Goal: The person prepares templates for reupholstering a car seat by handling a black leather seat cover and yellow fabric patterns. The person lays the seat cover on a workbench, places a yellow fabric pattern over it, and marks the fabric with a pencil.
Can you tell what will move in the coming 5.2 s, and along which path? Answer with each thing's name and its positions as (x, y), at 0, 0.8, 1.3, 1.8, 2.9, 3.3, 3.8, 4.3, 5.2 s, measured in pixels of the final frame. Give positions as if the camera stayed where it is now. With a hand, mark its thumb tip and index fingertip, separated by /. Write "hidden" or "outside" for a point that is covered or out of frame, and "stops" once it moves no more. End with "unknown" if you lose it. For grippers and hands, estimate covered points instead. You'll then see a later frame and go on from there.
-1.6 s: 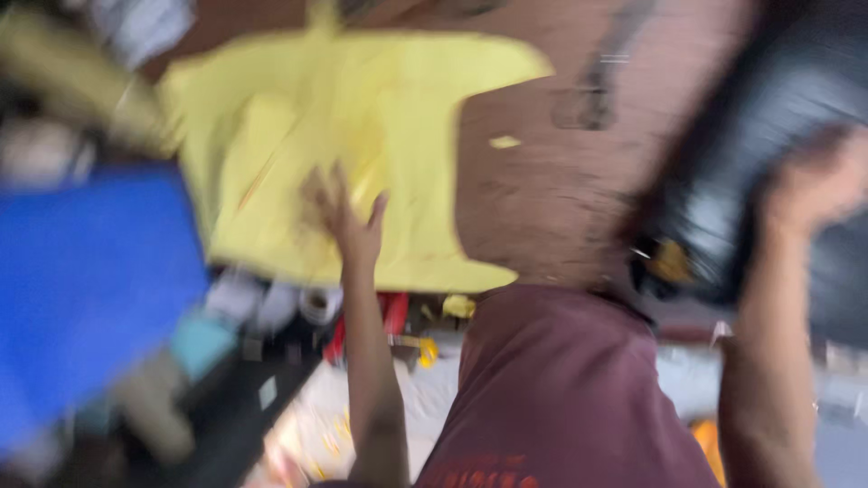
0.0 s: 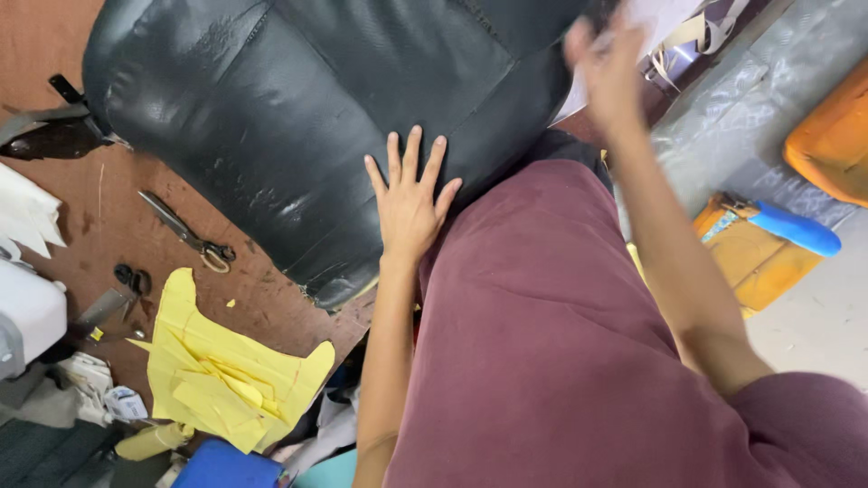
black leather car seat: (332, 102) (418, 169) (380, 188) (176, 56) outside outside outside outside (371, 75)
left hand: (460, 179)/(441, 136) (398, 275)/(357, 235) (304, 323)/(243, 323) outside outside outside outside outside (342, 306)/(337, 271)
right hand: (580, 45)/(617, 23) (537, 83)/(563, 39) (554, 44)/outside outside outside outside (26, 79)/outside (142, 76)/outside (427, 194)/(392, 177)

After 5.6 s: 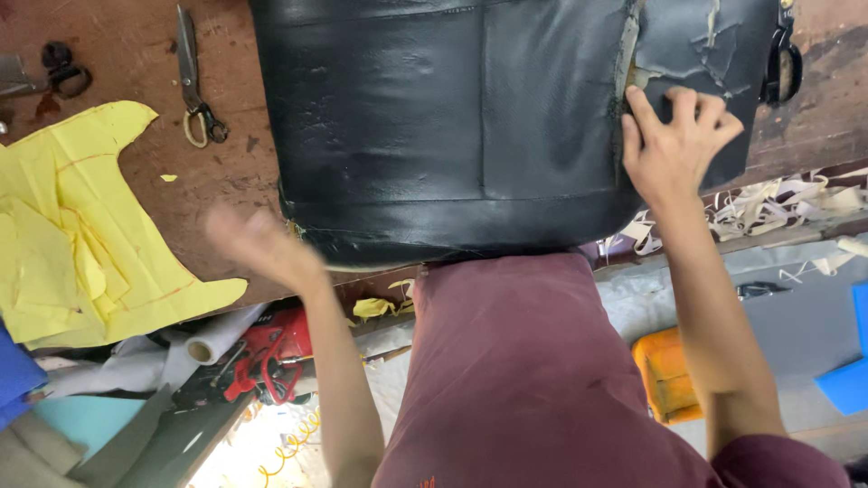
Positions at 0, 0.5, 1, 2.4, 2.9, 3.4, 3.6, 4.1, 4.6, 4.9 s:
black leather car seat: (502, 115) (507, 90) (507, 90) (465, 30) (489, 49) (503, 71) (492, 55) (497, 60) (502, 37) (502, 37)
left hand: (266, 215)/(223, 208) (492, 129)/(481, 81) (482, 119)/(474, 71) outside outside unknown
right hand: (629, 128)/(632, 100) (498, 120)/(495, 84) (494, 118)/(491, 78) outside outside outside outside outside outside outside

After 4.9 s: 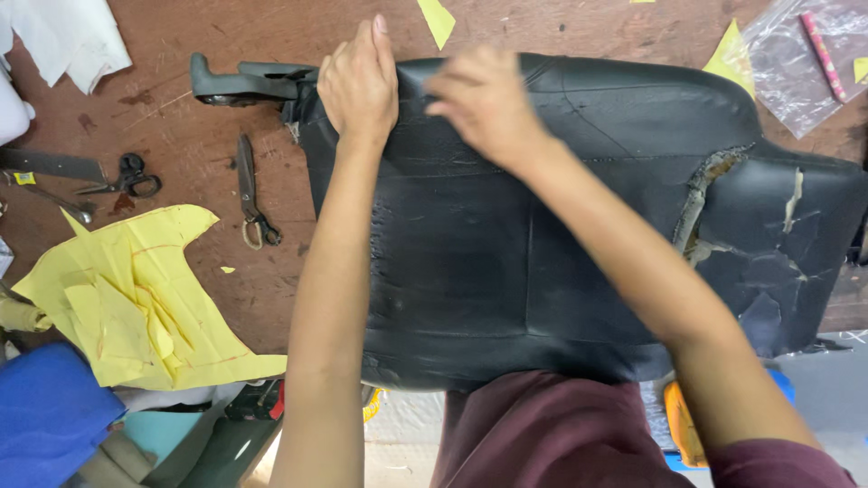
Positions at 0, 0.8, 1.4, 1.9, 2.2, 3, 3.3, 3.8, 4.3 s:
black leather car seat: (556, 224) (546, 220) (544, 232) (545, 227) (612, 235) outside outside (783, 362) (863, 353)
small curved triangular yellow pattern piece: (730, 57) (730, 57) (730, 57) (730, 57) (730, 57) (730, 57) (730, 57) (730, 57) (724, 113)
left hand: (379, 24)/(376, 43) (462, 112)/(444, 66) (466, 123)/(464, 78) (458, 118)/(459, 72) (490, 112)/(474, 70) outside/(834, 140) (864, 181)/(797, 181) (862, 217)/(837, 198) (858, 212)/outside
right hand: (434, 113)/(435, 88) (557, 101)/(557, 78) (763, 153)/(784, 130) (827, 203)/(817, 226) outside/(855, 168) outside outside (760, 148)/(831, 89) (736, 160)/(771, 118)

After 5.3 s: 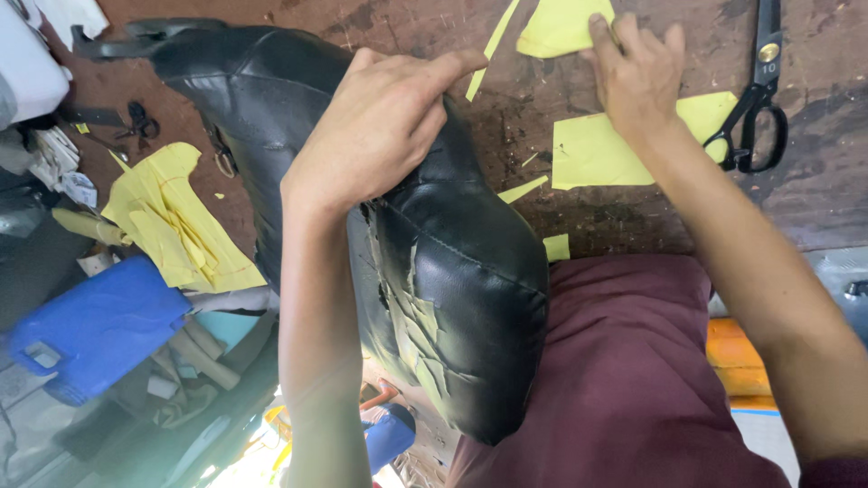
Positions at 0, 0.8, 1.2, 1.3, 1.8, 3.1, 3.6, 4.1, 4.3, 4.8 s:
black leather car seat: (393, 224) (387, 229) (393, 225) (394, 223) (385, 222) (380, 223) (373, 232) (362, 230) stops
small curved triangular yellow pattern piece: (559, 27) (484, 225) (595, 139) (632, 65) (503, 227) (478, 200) (488, 205) (481, 216) (488, 202) (485, 208)
left hand: (435, 105)/(479, 52) (496, 173)/(497, 65) (475, 114)/(492, 50) (472, 99)/(492, 44) (496, 125)/(500, 35) (487, 180)/(521, 79) (456, 212)/(491, 161) (439, 211)/(485, 165) (449, 189)/(491, 155) (439, 208)/(484, 164)
right hand: (589, 58)/(601, 22) (533, 279)/(508, 234) (658, 156)/(653, 145) (666, 140)/(672, 112) (543, 310)/(501, 276) (538, 251)/(492, 238) (553, 288)/(531, 243) (544, 262)/(524, 210) (546, 256)/(531, 206) (539, 251)/(523, 201)

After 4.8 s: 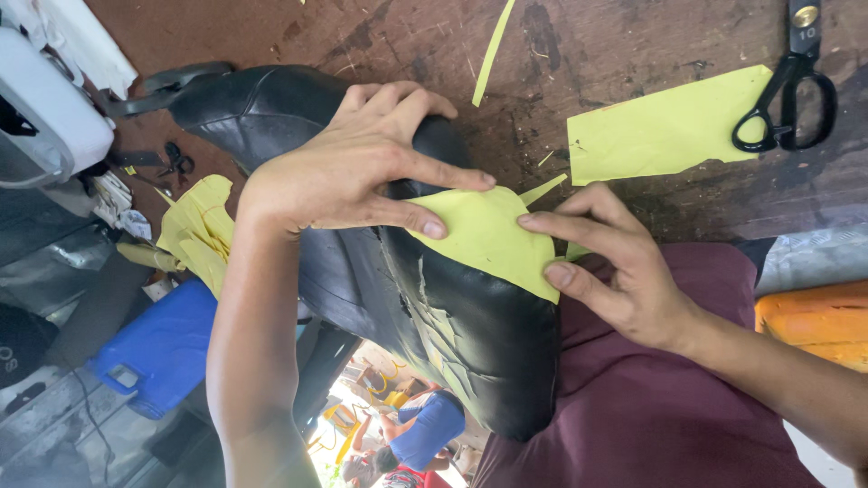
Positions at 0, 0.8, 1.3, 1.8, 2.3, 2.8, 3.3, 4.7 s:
black leather car seat: (380, 251) (393, 221) (401, 179) (486, 151) stops
small curved triangular yellow pattern piece: (488, 236) (496, 203) (793, 48) (637, 116) (384, 315) (305, 332) (269, 306) hidden
left hand: (442, 243)/(483, 193) (452, 190)/(491, 143) (497, 70)/(492, 35) (524, 9)/outside (383, 326)/(348, 290) (301, 331)/(303, 321) (259, 307)/(259, 303) (134, 306)/(134, 306)
right hand: (550, 274)/(529, 223) (576, 238)/(558, 206) (850, 148)/(817, 152) (701, 194)/(689, 165) (411, 329)/(401, 308) (313, 346)/(309, 334) (281, 314)/(282, 309) (242, 311)/(244, 294)

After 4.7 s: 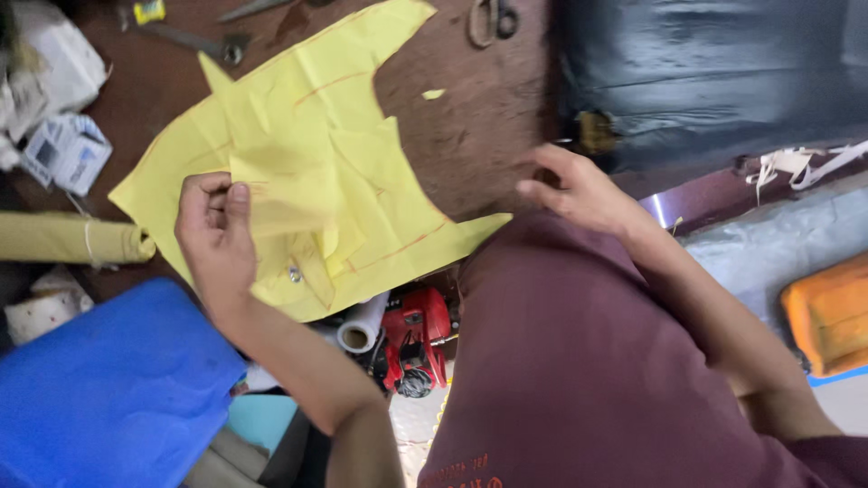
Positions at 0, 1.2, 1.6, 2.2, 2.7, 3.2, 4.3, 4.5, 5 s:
rectangular yellow pattern piece: (282, 183) outside outside outside outside outside outside outside (631, 31)
left hand: (242, 180)/(236, 181) outside outside outside outside outside outside outside (615, 43)/(585, 4)
right hand: (522, 188)/(516, 160) outside outside outside outside outside outside outside outside

